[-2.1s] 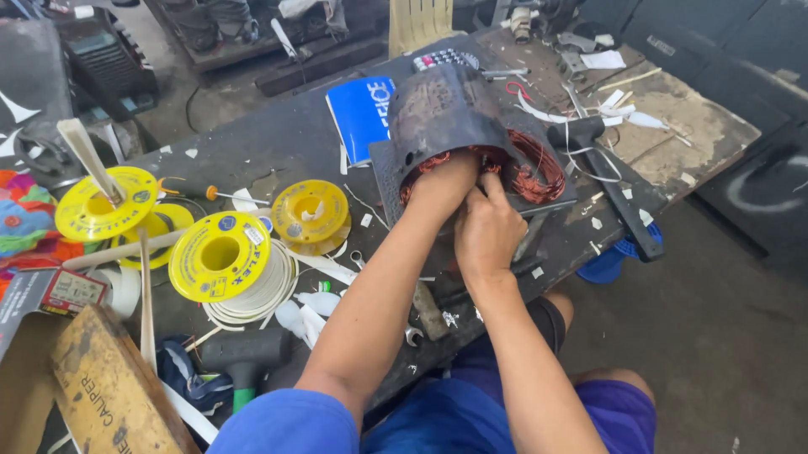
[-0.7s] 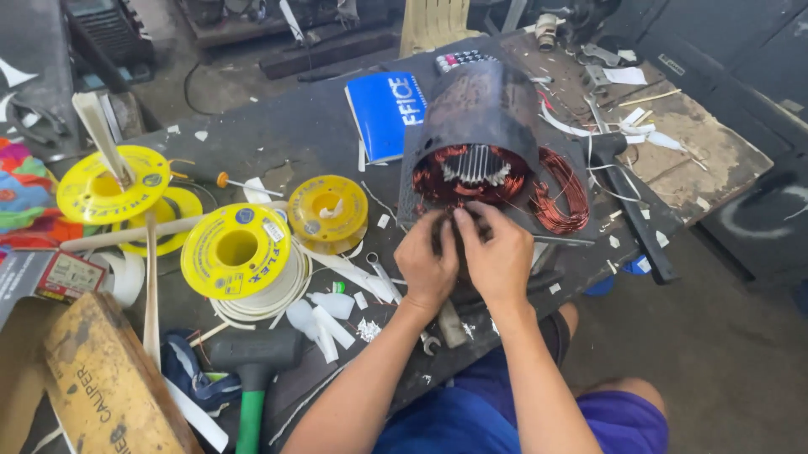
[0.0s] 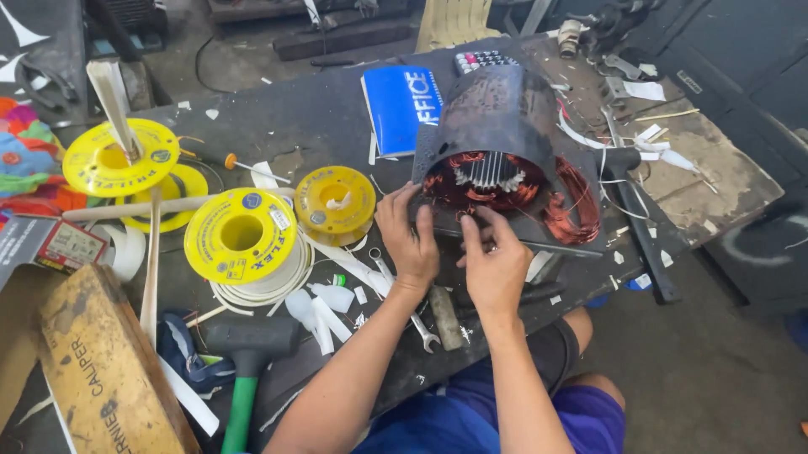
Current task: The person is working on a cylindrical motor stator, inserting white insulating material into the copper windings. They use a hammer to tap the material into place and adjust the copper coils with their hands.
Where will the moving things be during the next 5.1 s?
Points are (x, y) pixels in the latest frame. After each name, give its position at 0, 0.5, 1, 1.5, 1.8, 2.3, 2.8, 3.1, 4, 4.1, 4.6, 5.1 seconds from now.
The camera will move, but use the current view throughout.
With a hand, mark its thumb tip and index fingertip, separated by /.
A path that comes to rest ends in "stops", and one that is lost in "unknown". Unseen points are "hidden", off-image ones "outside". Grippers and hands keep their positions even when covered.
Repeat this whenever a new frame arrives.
cylindrical motor stator: (492, 143) (498, 150) (497, 145) (504, 137) (507, 143) (505, 139) (506, 135) (505, 140) stops
dark square turntable plate: (508, 214) (512, 208) (520, 202) (522, 197) (520, 199) (523, 199) (523, 196) (525, 198) (520, 196) (519, 196) (519, 199) (524, 202)
left hand: (426, 206)/(425, 187) (450, 223)/(437, 207) (443, 221)/(430, 206) (484, 222)/(483, 207) (482, 219)/(480, 212) (473, 220)/(478, 217) (464, 216)/(475, 220) (441, 226)/(459, 215) (456, 218)/(431, 172) (456, 219)/(431, 174) (447, 222)/(431, 178) (469, 260)/(468, 234)
right hand: (465, 220)/(473, 211) (469, 234)/(485, 218) (490, 235)/(496, 225) (501, 218)/(496, 206) (514, 220)/(504, 208) (504, 227)/(495, 207) (504, 226)/(492, 209) (502, 234)/(493, 217) (489, 231)/(493, 194) (486, 230)/(487, 190) (539, 277)/(544, 264) (520, 273)/(522, 265)

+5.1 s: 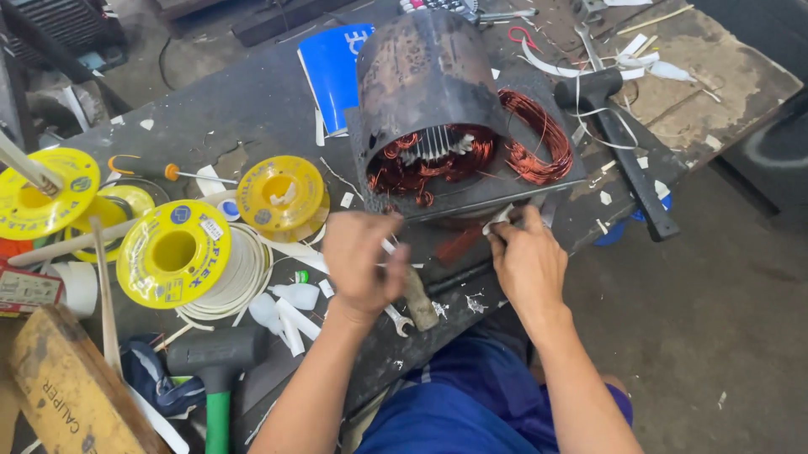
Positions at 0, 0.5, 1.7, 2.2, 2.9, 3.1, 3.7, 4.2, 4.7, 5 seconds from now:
white insulating strip: (499, 222) (501, 225) (518, 210) (516, 213) (464, 269) (452, 260) (421, 209) (413, 179) stops
white insulating strip: (490, 226) hidden hidden (506, 219) (439, 250) (430, 237) (286, 217) (333, 211) (341, 213) (345, 214)
left hand: (406, 248)/(403, 219) (480, 263)/(478, 255) (479, 263)/(474, 256) (479, 263)/(476, 257) (479, 248)/(479, 252) (465, 237)/(459, 250) (329, 229)/(352, 234) (344, 182)/(362, 159) (355, 188)/(367, 166) (357, 187)/(367, 166)
right hand: (491, 241)/(494, 232) (487, 241)/(509, 219) (517, 227)/(526, 223) (523, 226)/(529, 220) (479, 276)/(479, 267) (471, 275)/(472, 257) (465, 231)/(464, 227) (440, 192)/(436, 173) (438, 187)/(429, 171) (433, 184)/(425, 168)

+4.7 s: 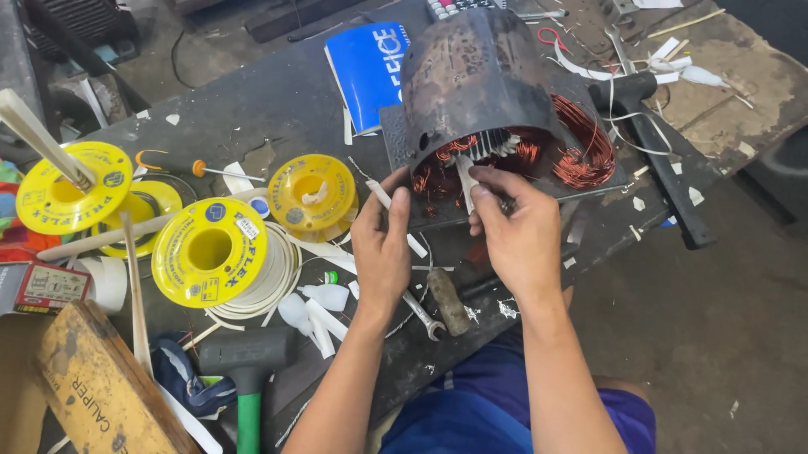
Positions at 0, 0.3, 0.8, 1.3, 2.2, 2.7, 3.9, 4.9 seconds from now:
cylindrical motor stator: (480, 101) (475, 100) (478, 107) (481, 100) (491, 103) (488, 109) (483, 113) (474, 117)
dark square turntable plate: (500, 169) (500, 169) (502, 170) (507, 169) (518, 178) (520, 173) (529, 167) (512, 185)
copper wire coil: (582, 143) (582, 143) (582, 143) (582, 143) (582, 143) (582, 143) (582, 143) (559, 133)
white insulating strip: (395, 217) (396, 219) (396, 218) (396, 214) (478, 179) (479, 184) hidden hidden
left hand: (398, 191)/(406, 168) (399, 189)/(406, 168) (399, 189)/(406, 168) (395, 192)/(402, 173) (338, 47)/(375, 40) (400, 81)/(424, 93) (404, 53)/(419, 76) (395, 64)/(422, 91)
right hand: (480, 191)/(471, 174) (476, 188)/(467, 171) (458, 163)/(461, 158) (462, 170)/(459, 156) (496, 193)/(496, 190) (493, 194)/(492, 194) (480, 184)/(475, 178) (566, 115)/(574, 75)

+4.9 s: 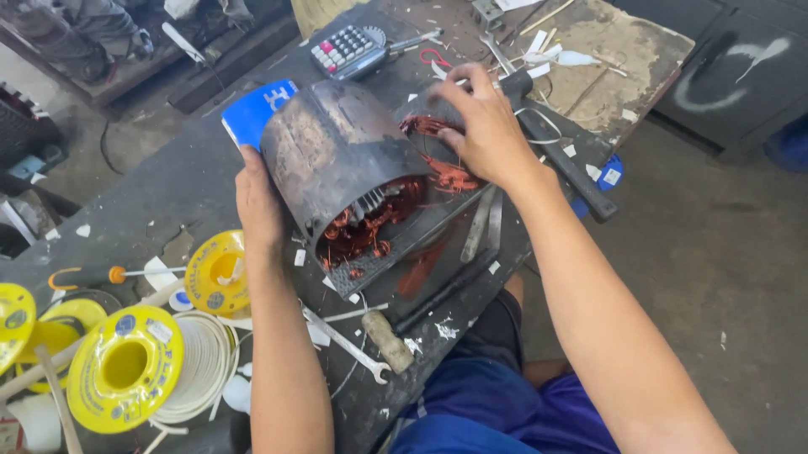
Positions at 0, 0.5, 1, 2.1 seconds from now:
cylindrical motor stator: (345, 166) (348, 163) (304, 154) (304, 154)
copper wire coil: (442, 153) (440, 150) (434, 129) (456, 148)
left hand: (242, 144)/(293, 153) (244, 136)/(281, 147) (417, 125)/(402, 38) (428, 107)/(469, 38)
right hand: (440, 136)/(432, 101) (421, 149)/(425, 139) (427, 125)/(437, 121) (447, 116)/(432, 100)

